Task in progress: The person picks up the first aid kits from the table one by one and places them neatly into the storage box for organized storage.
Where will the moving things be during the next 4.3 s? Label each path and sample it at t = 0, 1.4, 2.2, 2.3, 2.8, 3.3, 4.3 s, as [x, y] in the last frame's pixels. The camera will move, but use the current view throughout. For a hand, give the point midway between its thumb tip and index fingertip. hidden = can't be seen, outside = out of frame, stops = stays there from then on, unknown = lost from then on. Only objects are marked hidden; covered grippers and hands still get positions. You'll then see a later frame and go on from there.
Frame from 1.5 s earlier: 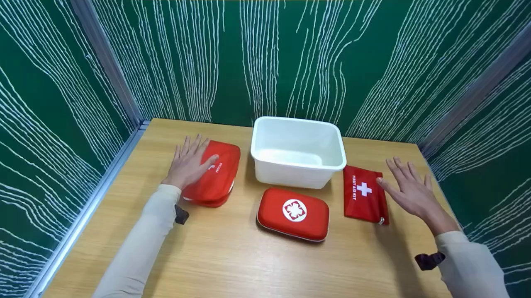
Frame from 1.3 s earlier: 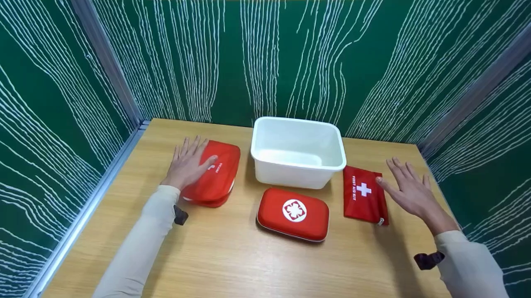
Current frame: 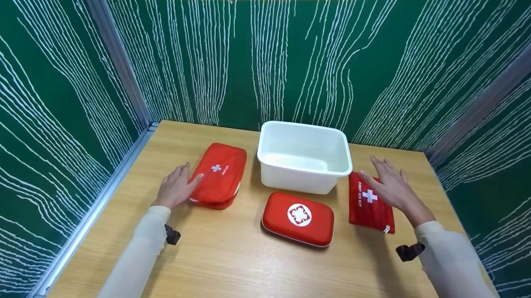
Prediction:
left hand: [206, 169] [200, 191] [204, 192] [203, 192] [203, 192] [206, 190] [208, 190]
right hand: [376, 164] [356, 162] stops

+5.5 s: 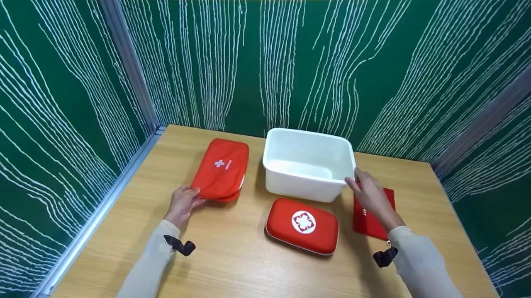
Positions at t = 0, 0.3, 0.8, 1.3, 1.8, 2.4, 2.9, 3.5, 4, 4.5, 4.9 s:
soft red zippered first aid bag with small white cross: [222, 170] [220, 165] [220, 160] [219, 156] [221, 150] [227, 144] [234, 141] [247, 143] [254, 142] [261, 143] [266, 146]
left hand: [210, 187] [208, 182] [207, 177] [206, 173] [205, 166] [210, 160] [215, 154] [226, 152] [232, 150] [240, 149] [245, 149]

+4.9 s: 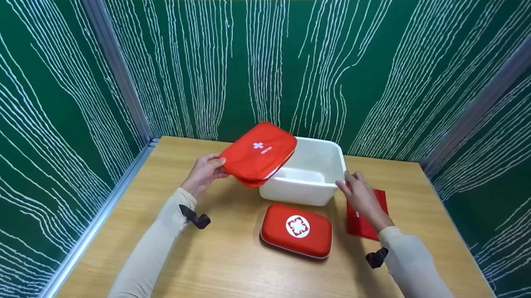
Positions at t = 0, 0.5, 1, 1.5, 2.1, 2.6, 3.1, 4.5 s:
soft red zippered first aid bag with small white cross: [258, 153] [262, 153] [265, 153] [268, 157] [273, 156] [280, 157] [287, 157] [288, 163]
left hand: [237, 156] [240, 154] [242, 151] [246, 147] [251, 144] [259, 142] [267, 141] [285, 138]

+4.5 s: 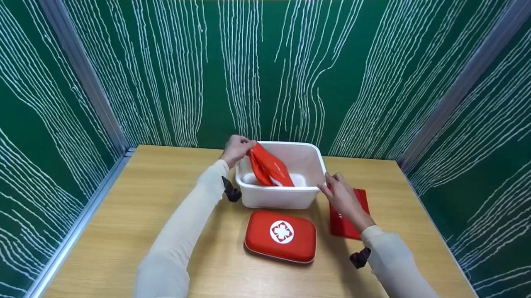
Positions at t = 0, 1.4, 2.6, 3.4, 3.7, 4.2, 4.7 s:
left hand: [265, 142] [253, 148] [225, 184] [243, 219] [250, 225] [257, 232] [260, 235]

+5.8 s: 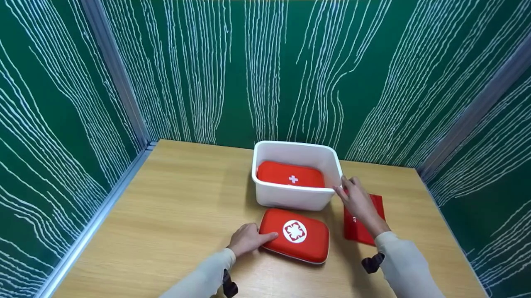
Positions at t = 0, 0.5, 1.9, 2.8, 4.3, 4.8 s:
hard red first aid case with round white emblem: [293, 236] [293, 236] [294, 237] [284, 236] [245, 228] [232, 223]
left hand: [278, 234] [278, 232] [275, 231] [264, 232] [225, 226] [212, 223]

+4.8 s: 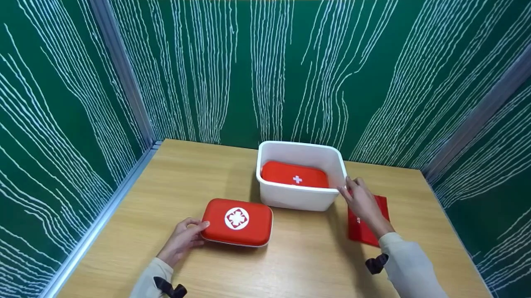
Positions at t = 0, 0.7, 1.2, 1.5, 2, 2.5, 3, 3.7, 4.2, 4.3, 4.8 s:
hard red first aid case with round white emblem: [236, 223] [220, 211] [212, 199] [209, 192] [208, 184] [211, 172] [217, 165] [226, 157] [235, 154] [236, 154] [246, 151]
left hand: [216, 222] [201, 214] [192, 205] [189, 199] [189, 192] [191, 179] [197, 171] [204, 161] [212, 156] [214, 155] [224, 152]

